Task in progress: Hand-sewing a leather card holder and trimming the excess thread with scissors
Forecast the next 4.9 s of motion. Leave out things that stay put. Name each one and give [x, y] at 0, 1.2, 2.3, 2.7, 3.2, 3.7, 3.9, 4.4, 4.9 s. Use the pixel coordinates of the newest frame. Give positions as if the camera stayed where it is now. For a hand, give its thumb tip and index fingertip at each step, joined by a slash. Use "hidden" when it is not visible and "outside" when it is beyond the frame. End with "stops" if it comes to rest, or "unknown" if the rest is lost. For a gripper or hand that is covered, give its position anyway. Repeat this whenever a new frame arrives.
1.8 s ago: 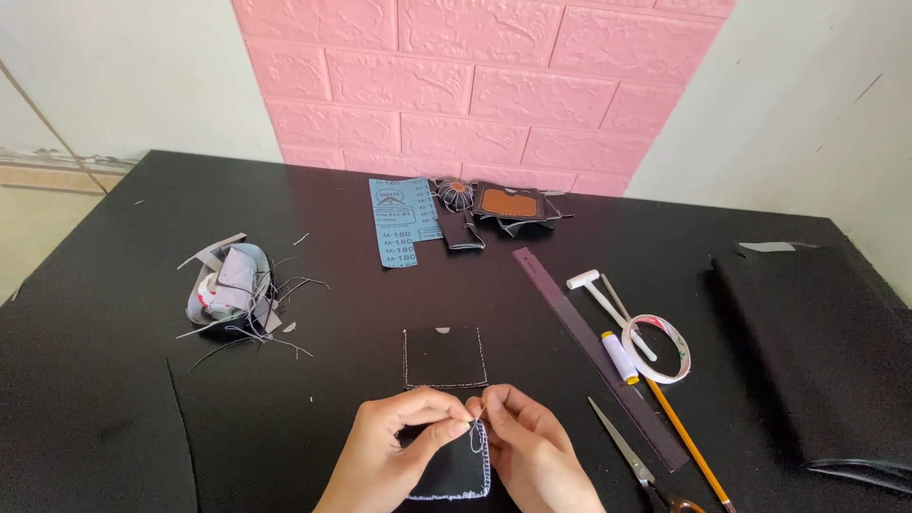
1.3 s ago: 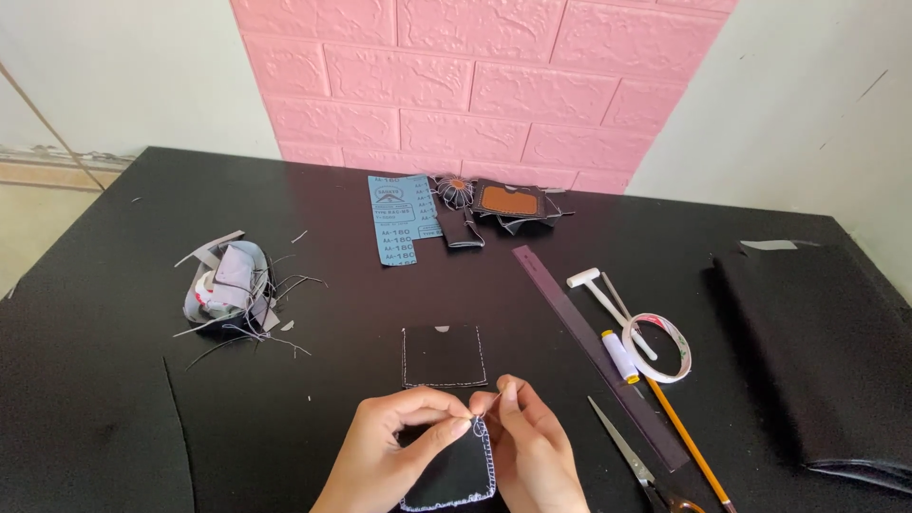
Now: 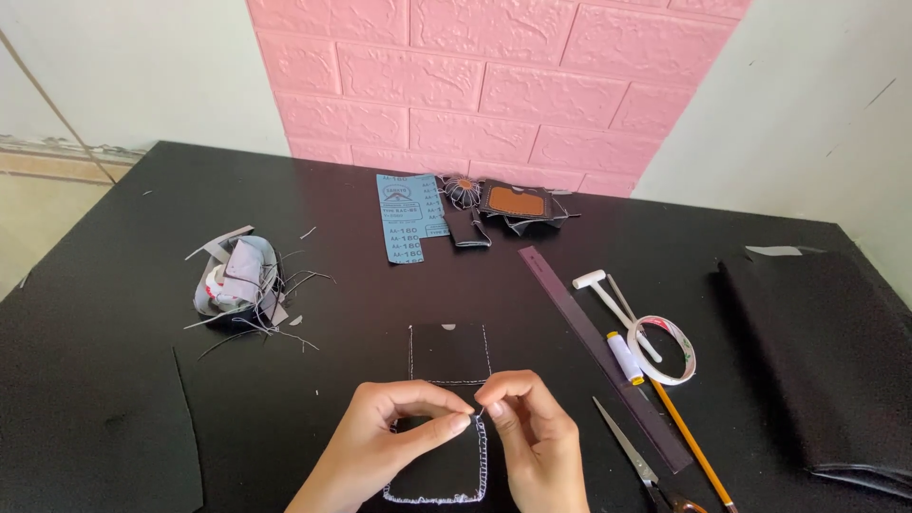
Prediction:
black leather card holder with thick white edge stitching: [437, 462] [429, 432] [430, 435] [429, 426] [430, 422] [427, 425] [427, 426] [443, 428] [452, 460]
sewing needle: [480, 409] [496, 380] [523, 383] [509, 379] [470, 380] [462, 388] [462, 388] hidden hidden
length of white thread: [477, 415] [482, 400] [484, 396] [483, 390] [470, 384] [460, 391] [460, 391] hidden hidden
left hand: [468, 420]/[475, 414] [456, 403]/[460, 396] [458, 408]/[464, 402] [458, 401]/[465, 394] [450, 392]/[454, 386] [449, 396]/[453, 391] [448, 396]/[452, 395] [460, 409]/[467, 407] [480, 428]/[486, 421]
right hand: [491, 399]/[481, 403] [504, 392]/[501, 382] [534, 376]/[529, 378] [517, 381]/[512, 378] [487, 385]/[476, 378] [486, 398]/[469, 390] [488, 399]/[469, 393] [485, 406]/[475, 403] [487, 410]/[481, 424]

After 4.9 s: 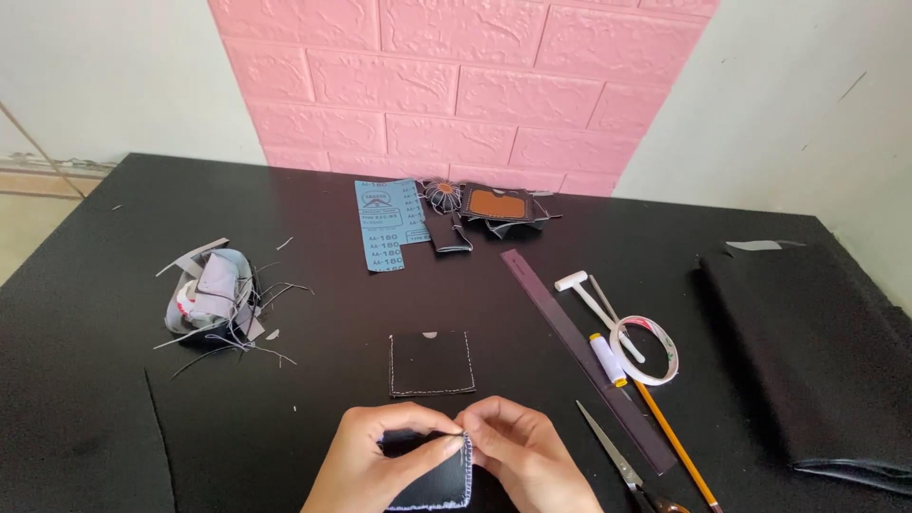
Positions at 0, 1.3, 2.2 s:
black leather card holder with thick white edge stitching: [430, 473] [451, 478] [434, 457]
length of white thread: hidden [470, 437] [504, 456]
left hand: [458, 439]/[465, 431] [457, 456]/[467, 437] [441, 457]/[445, 400]
right hand: [467, 419]/[461, 434] [507, 389]/[502, 392] [535, 446]/[544, 463]

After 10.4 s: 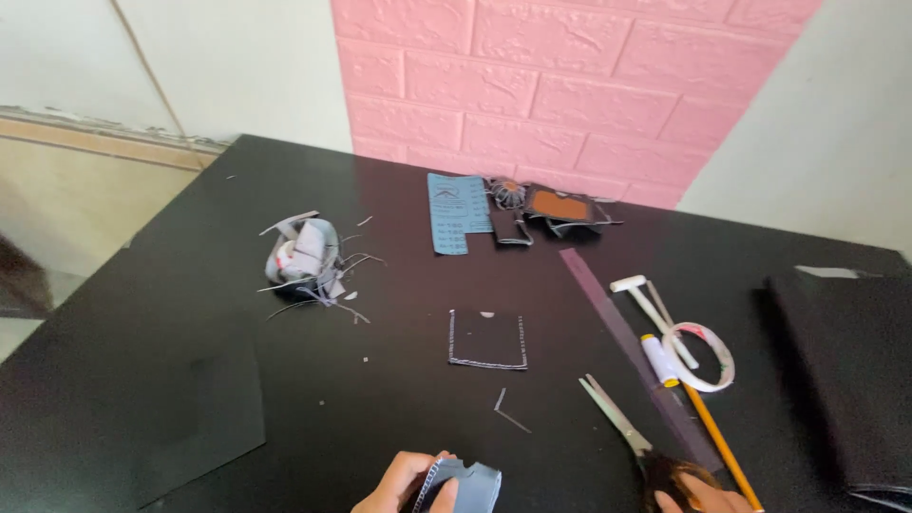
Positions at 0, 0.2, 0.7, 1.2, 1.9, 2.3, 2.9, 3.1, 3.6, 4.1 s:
sewing needle: [513, 420] [513, 420] [527, 431] [531, 408] [532, 399] [533, 387] [576, 383] [591, 382] [578, 374] hidden
length of white thread: [500, 399] [500, 399] [514, 405] [528, 411] [529, 422] [535, 421] [439, 361] [334, 298] [317, 305] [283, 323]
left hand: [457, 479]/[455, 469] [456, 463]/[444, 423] [472, 419]/[490, 422] [515, 411]/[507, 422] [524, 408]/[530, 423] [529, 416]/[535, 429] [418, 358]/[421, 370] [328, 303]/[332, 297] [296, 306]/[309, 296] outside
right hand: [666, 499]/[668, 478] [660, 499]/[674, 469] [652, 495]/[666, 458] [539, 422]/[533, 406] [529, 385]/[524, 396] [529, 390]/[524, 390] [586, 380]/[578, 375] [593, 376]/[583, 374] [574, 380]/[568, 375] [559, 387]/[551, 388]

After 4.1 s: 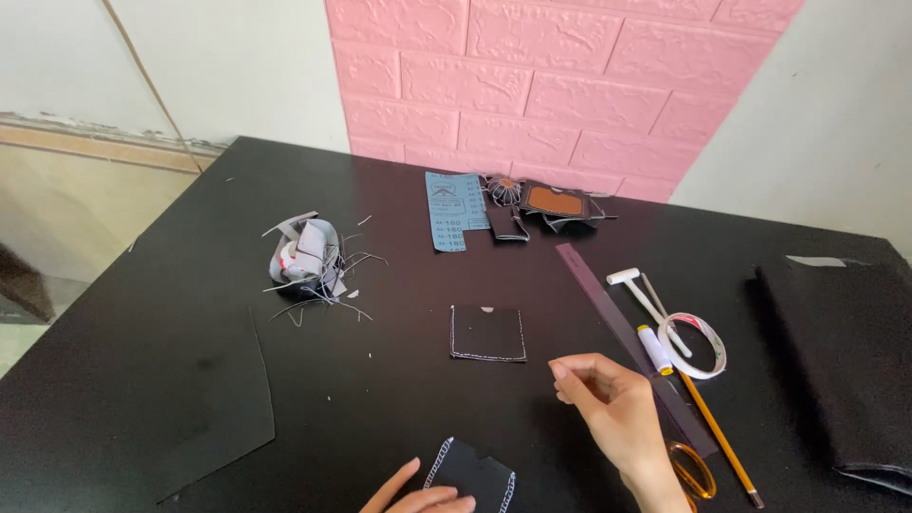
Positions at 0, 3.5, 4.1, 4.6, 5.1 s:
black leather card holder with thick white edge stitching: [469, 480] [469, 480] [469, 473] [487, 430] [497, 390]
left hand: outside/[474, 499] outside outside/[473, 442] [481, 416]/[490, 351] [480, 362]/[478, 354]
right hand: [556, 372]/[549, 374] [691, 345]/[692, 335] [642, 358]/[659, 345] [538, 388]/[532, 375] [527, 428]/[525, 416]

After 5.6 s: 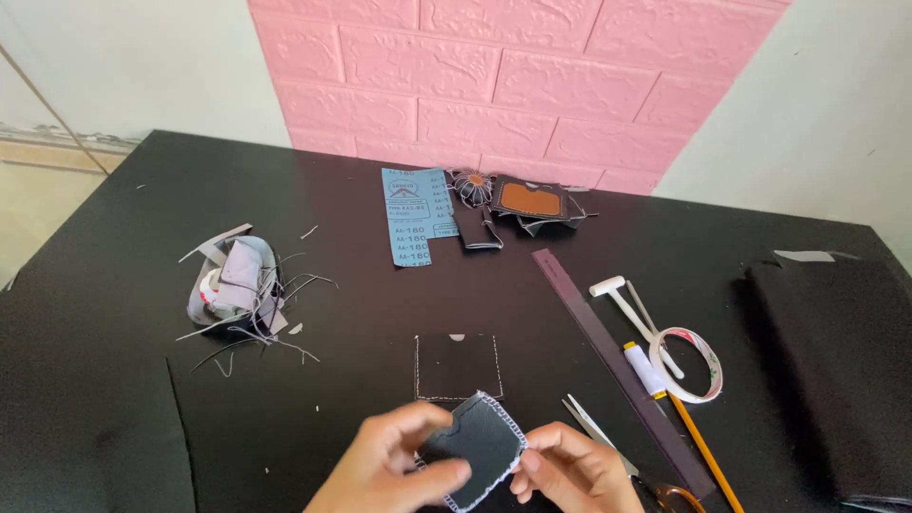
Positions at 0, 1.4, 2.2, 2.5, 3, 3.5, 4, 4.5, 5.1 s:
black leather card holder with thick white edge stitching: [473, 450] [471, 459] [486, 428] [504, 434] [513, 447] [507, 470] [511, 469] [508, 486] [501, 487]
left hand: [469, 466]/[480, 445] [503, 484]/[494, 457] [485, 462]/[473, 417] [492, 466]/[477, 414] [476, 451]/[480, 452] [481, 450]/[489, 457] [490, 470]/[494, 461] [491, 486]/[501, 471] [490, 477]/[493, 460]
right hand: [524, 456]/[513, 462] [506, 457]/[506, 464] [507, 459]/[504, 452] [521, 446]/[519, 437] [491, 478]/[494, 417] [510, 461]/[511, 456] [514, 496]/[516, 456] [539, 507]/[524, 490] [516, 468]/[506, 454]

